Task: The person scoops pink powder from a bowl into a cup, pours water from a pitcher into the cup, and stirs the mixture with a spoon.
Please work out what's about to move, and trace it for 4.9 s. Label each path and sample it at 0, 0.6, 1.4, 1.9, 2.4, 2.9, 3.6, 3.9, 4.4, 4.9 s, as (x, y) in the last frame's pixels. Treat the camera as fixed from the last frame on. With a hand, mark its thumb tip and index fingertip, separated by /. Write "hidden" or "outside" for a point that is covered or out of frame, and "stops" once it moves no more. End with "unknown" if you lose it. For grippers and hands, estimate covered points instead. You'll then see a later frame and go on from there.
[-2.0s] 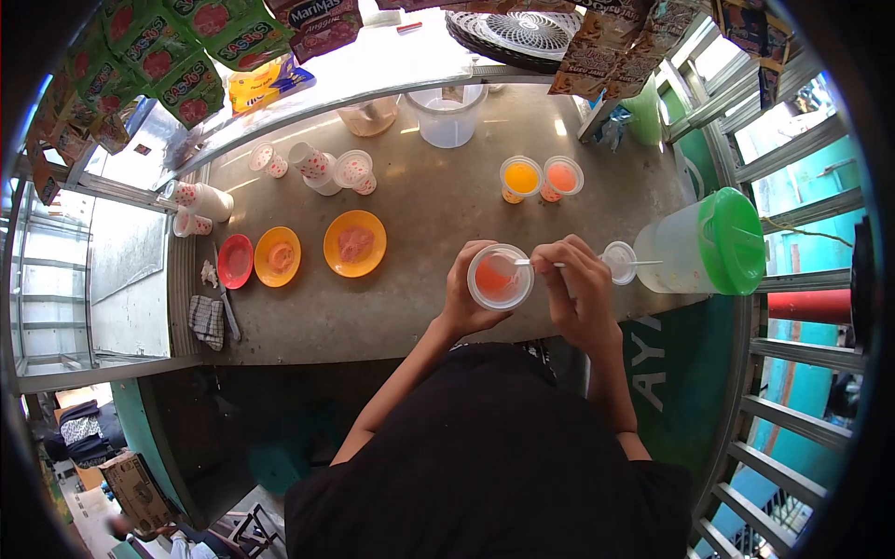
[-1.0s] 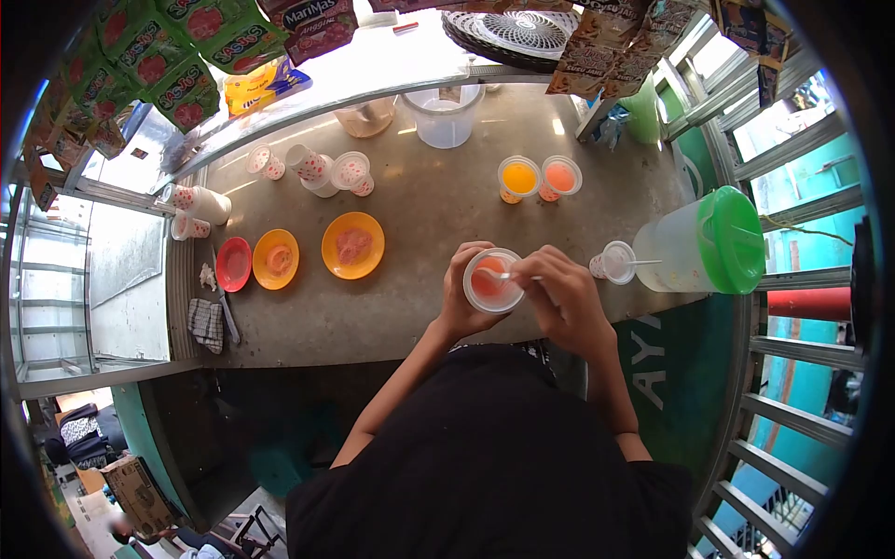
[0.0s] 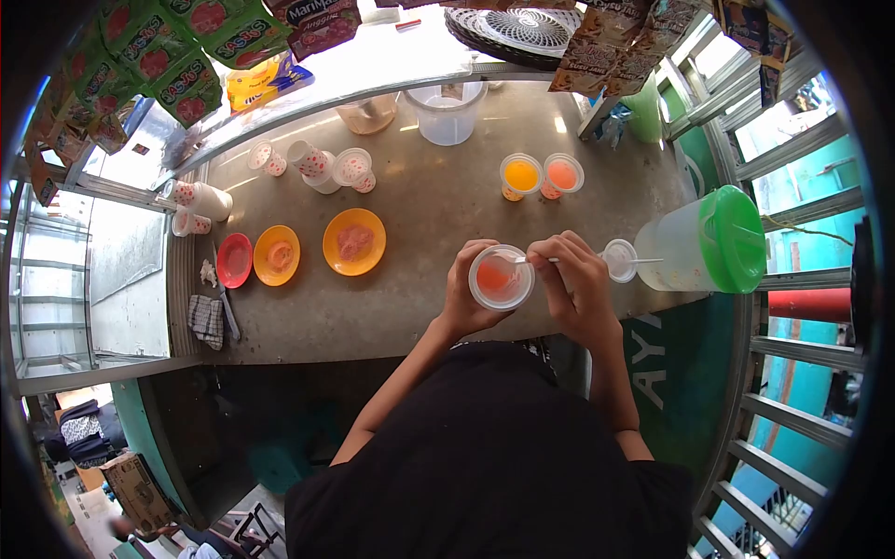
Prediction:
clear plastic cup of pink drink: (501, 277) (501, 277) (491, 267) (488, 267) (493, 268) (496, 268) (520, 270) (527, 268) (551, 267) (559, 269)
white plastic spoon: (517, 261) (517, 270) (512, 262) (508, 260) (508, 265) (506, 269) (538, 269) (544, 264) (571, 261) (603, 265)
left hand: (522, 299)/(493, 247) (524, 291)/(492, 247) (518, 274)/(474, 242) (515, 271)/(471, 240) (519, 272)/(476, 240) (522, 274)/(481, 242) (539, 278)/(504, 243) (548, 273)/(510, 241) (571, 273)/(536, 240) (580, 274)/(546, 244)
right hand: (529, 265)/(527, 258) (529, 275)/(529, 268) (522, 280)/(523, 273) (519, 276)/(520, 269) (520, 275)/(521, 270) (521, 279)/(521, 272) (554, 271)/(555, 268) (560, 269)/(560, 265) (586, 264)/(587, 260) (620, 284)/(628, 277)

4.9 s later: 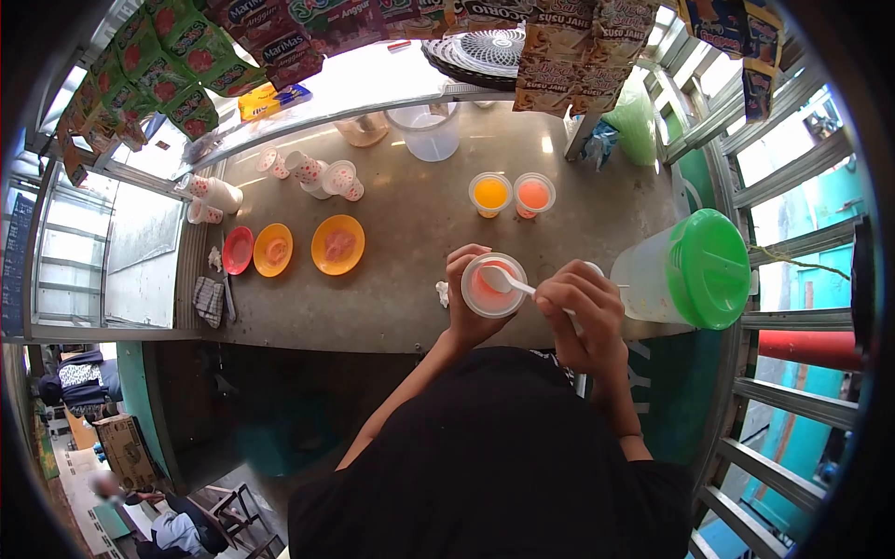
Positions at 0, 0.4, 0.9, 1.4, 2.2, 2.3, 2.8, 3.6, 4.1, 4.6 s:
clear plastic cup of pink drink: (494, 285) (491, 284) (502, 290) (503, 287) (500, 277) (505, 281) stops
white plastic spoon: (512, 282) (512, 275) (513, 288) (511, 286) (518, 269) (518, 265) (522, 272) (527, 273) (520, 275) (526, 267)
crumpled white tissue: (442, 293) (442, 293) (442, 293) (442, 293) (442, 293) (442, 293) (457, 290) (489, 273) (458, 264) (444, 278)
left hand: (525, 293)/(485, 259) (522, 289)/(481, 259) (527, 296)/(493, 264) (526, 294)/(491, 259) (513, 300)/(498, 256) (515, 301)/(504, 257) (456, 307)/(460, 268) (485, 283)/(486, 270) (448, 282)/(446, 255) (521, 312)/(514, 259)
right hand: (532, 303)/(536, 295) (518, 288)/(522, 284) (523, 294)/(525, 290) (524, 290)/(525, 286) (517, 270)/(517, 265) (511, 264)/(512, 257) (520, 269)/(521, 265) (524, 275)/(524, 270) (522, 275)/(522, 273) (526, 270)/(526, 264)

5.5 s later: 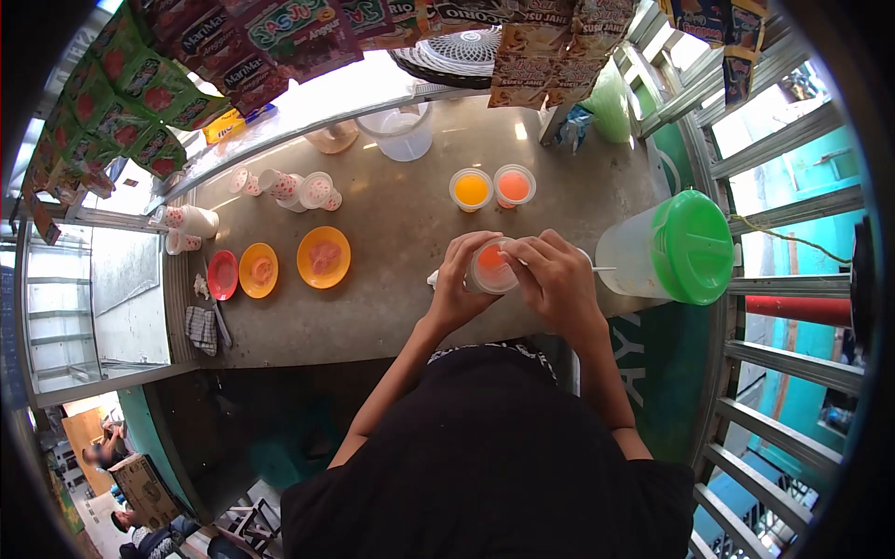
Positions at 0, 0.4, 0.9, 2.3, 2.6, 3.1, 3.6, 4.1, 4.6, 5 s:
clear plastic cup of pink drink: (494, 266) (495, 265) (481, 274) (486, 304) (487, 307) (484, 302) (480, 285) (472, 273) (475, 263) (469, 264)
white plastic spoon: (503, 256) (501, 264) (495, 267) (501, 298) (495, 299) (487, 295) (486, 282) (476, 268) (486, 251) (468, 254)
left hand: (507, 285)/(497, 235) (508, 286)/(499, 235) (495, 295)/(481, 246) (501, 324)/(487, 275) (502, 327)/(487, 280) (502, 322)/(487, 273) (495, 308)/(481, 258) (489, 295)/(476, 247) (491, 287)/(477, 239) (488, 286)/(474, 238)
right hand: (509, 265)/(508, 253) (505, 267)/(504, 258) (492, 270)/(492, 264) (496, 298)/(494, 295) (496, 302)/(497, 300) (493, 300)/(492, 296) (488, 283)/(484, 276) (478, 269)/(477, 262) (485, 248)/(486, 243) (471, 253)/(471, 249)

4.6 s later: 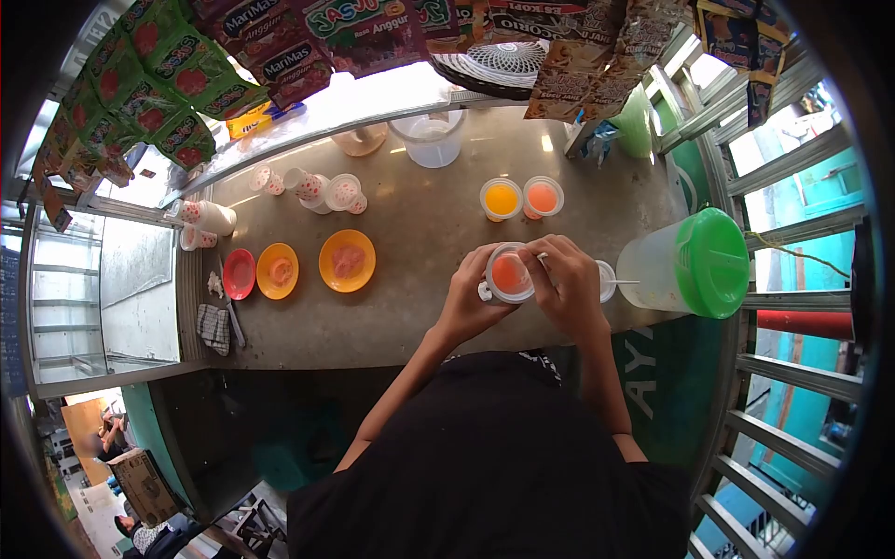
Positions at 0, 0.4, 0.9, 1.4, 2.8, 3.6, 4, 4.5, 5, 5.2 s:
clear plastic cup of pink drink: (512, 273) (506, 273) (504, 272) (500, 271) (493, 270) (501, 270) stops
white plastic spoon: (524, 261) (507, 263) (512, 262) (506, 256) (495, 271) (505, 263) (505, 260) (498, 273) (506, 265) (504, 259)
left hand: (523, 297)/(512, 249) (521, 296)/(509, 248) (518, 296)/(505, 248) (514, 294)/(499, 245) (509, 290)/(486, 242) (512, 292)/(494, 244) (515, 293)/(499, 245) unknown
right hand: (524, 258)/(524, 253) (510, 262)/(510, 259) (511, 264)/(510, 258) (503, 258)/(502, 254) (508, 297)/(502, 280) (513, 274)/(509, 263) (513, 274)/(509, 263) (508, 282)/(504, 271) (513, 276)/(509, 268) (511, 275)/(508, 267)

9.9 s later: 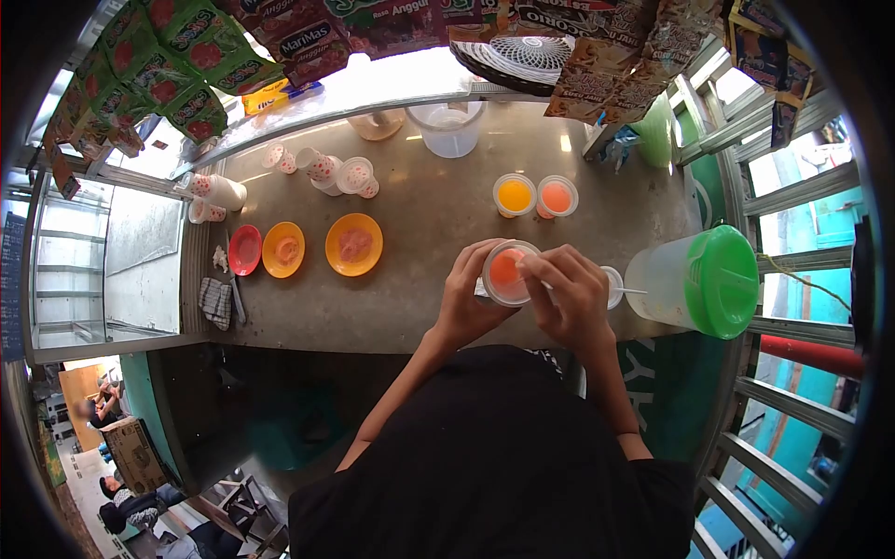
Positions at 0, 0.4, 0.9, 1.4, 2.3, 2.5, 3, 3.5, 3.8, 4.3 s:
right hand: (522, 278)/(523, 267) (516, 284)/(512, 272) (518, 284)/(516, 275) (518, 276)/(515, 265) (527, 265)/(523, 254) (525, 262)/(520, 253) (524, 269)/(521, 261) (532, 252)/(530, 241) (526, 256)/(527, 245) (522, 270)/(517, 260)

